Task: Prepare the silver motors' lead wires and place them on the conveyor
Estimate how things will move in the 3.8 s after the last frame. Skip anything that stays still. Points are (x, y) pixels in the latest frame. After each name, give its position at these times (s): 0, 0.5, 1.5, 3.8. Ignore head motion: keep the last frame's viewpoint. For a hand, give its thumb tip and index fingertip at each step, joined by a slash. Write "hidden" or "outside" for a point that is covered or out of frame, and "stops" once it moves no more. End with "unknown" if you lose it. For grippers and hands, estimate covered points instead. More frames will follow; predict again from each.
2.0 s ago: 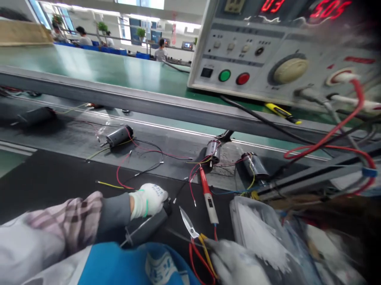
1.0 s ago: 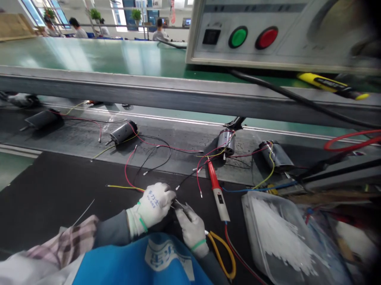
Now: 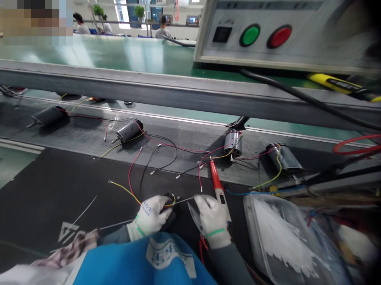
silver motor with lead wires: (166, 214) (176, 219) (163, 239) (177, 141)
scissors with red and yellow handles: (201, 231) (201, 231) (203, 237) (190, 221)
white cable tie: (185, 200) (178, 194) (167, 184) hidden
left hand: (169, 208)/(171, 202) (177, 226)/(179, 226) (173, 193)/(172, 197) (159, 215)/(152, 223)

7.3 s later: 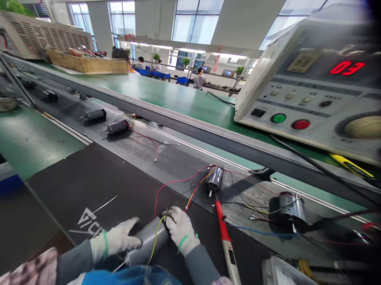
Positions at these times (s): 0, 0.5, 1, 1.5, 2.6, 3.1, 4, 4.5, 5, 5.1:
silver motor with lead wires: (147, 241) (159, 233) (157, 233) (152, 240) hidden hidden (159, 235) (163, 226) (167, 228) (167, 228)
white cable tie: hidden hidden hidden hidden hidden hidden (167, 201) (176, 217) hidden hidden
left hand: (138, 244)/(139, 222) (163, 257)/(159, 219) (160, 239)/(158, 219) (189, 225)/(191, 219) unknown
right hand: (167, 217)/(161, 213) (184, 199)/(180, 199) (136, 186)/(143, 162) unknown

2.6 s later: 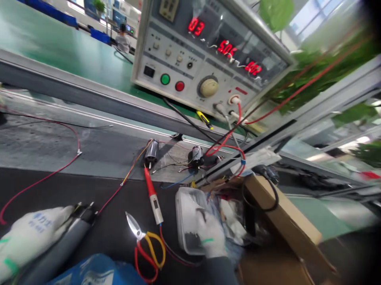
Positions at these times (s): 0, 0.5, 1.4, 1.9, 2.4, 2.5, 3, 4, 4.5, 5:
silver motor with lead wires: hidden hidden (52, 237) (53, 224) (62, 223) (62, 222) (61, 223) (57, 223) (68, 230) (41, 253)
white cable tie: hidden hidden (74, 188) (87, 197) hidden hidden hidden (71, 191) (74, 191) (76, 190)
right hand: (195, 211)/(193, 213) (211, 220)/(214, 225) (85, 207)/(85, 210) (90, 201)/(92, 200) (90, 202)/(90, 204) (89, 201)/(88, 206) (89, 202)/(89, 206) (89, 182)/(87, 187) (75, 180)/(72, 183) unknown

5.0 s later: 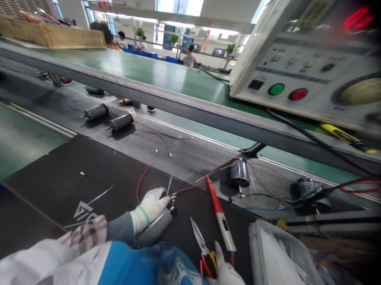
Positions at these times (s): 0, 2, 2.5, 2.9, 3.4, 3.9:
silver motor with lead wires: (158, 226) (185, 145) (186, 153) stops
red and white test probe: (220, 215) (220, 215) (220, 215) (220, 215) (220, 215) (218, 205)
blue test lead: (262, 209) (262, 209) (230, 231) (198, 253) (206, 254) (196, 233)
white cable tie: (169, 186) (147, 192) stops
left hand: (168, 195)/(166, 200) (174, 161)/(173, 163) (143, 222)/(137, 226) (177, 196)/(174, 200) (183, 208)/(183, 213) (179, 193)/(178, 195)

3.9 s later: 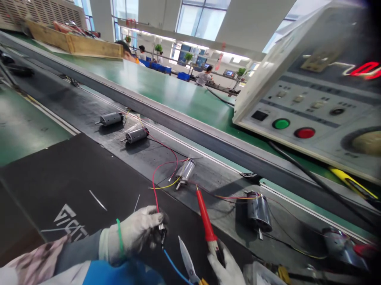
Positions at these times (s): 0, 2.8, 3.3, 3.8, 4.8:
silver motor with lead wires: (136, 135) (138, 229) (140, 234) (148, 253) (171, 246)
red and white test probe: (209, 232) (199, 232) stops
blue test lead: (176, 268) (237, 264) stops
left hand: (165, 214)/(165, 216) (130, 250)/(131, 225) unknown
right hand: (211, 249)/(214, 237) (175, 197)/(170, 197) (154, 202)/(150, 200) (169, 239)/(173, 224) outside

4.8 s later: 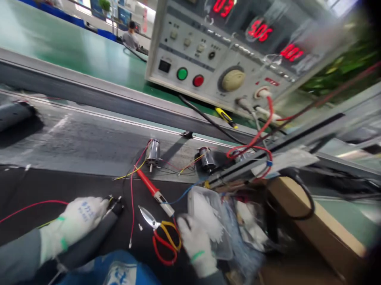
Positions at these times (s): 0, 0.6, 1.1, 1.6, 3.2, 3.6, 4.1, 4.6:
silver motor with lead wires: (98, 231) (94, 234) (89, 234) (107, 216) (105, 216) (113, 228) (104, 235) (101, 237)
white cable tie: hidden hidden hidden (121, 183) (119, 190) (121, 190) (124, 190) (105, 184)
left hand: (105, 210)/(105, 212) (104, 209)/(105, 207) (106, 205)/(107, 201) (111, 198)/(121, 189) (110, 207)/(113, 203) (123, 227)/(120, 228) (116, 207)/(115, 204) (111, 191)/(112, 197)
right hand: (180, 217)/(177, 217) (241, 240)/(240, 243) (114, 211)/(115, 212) unknown

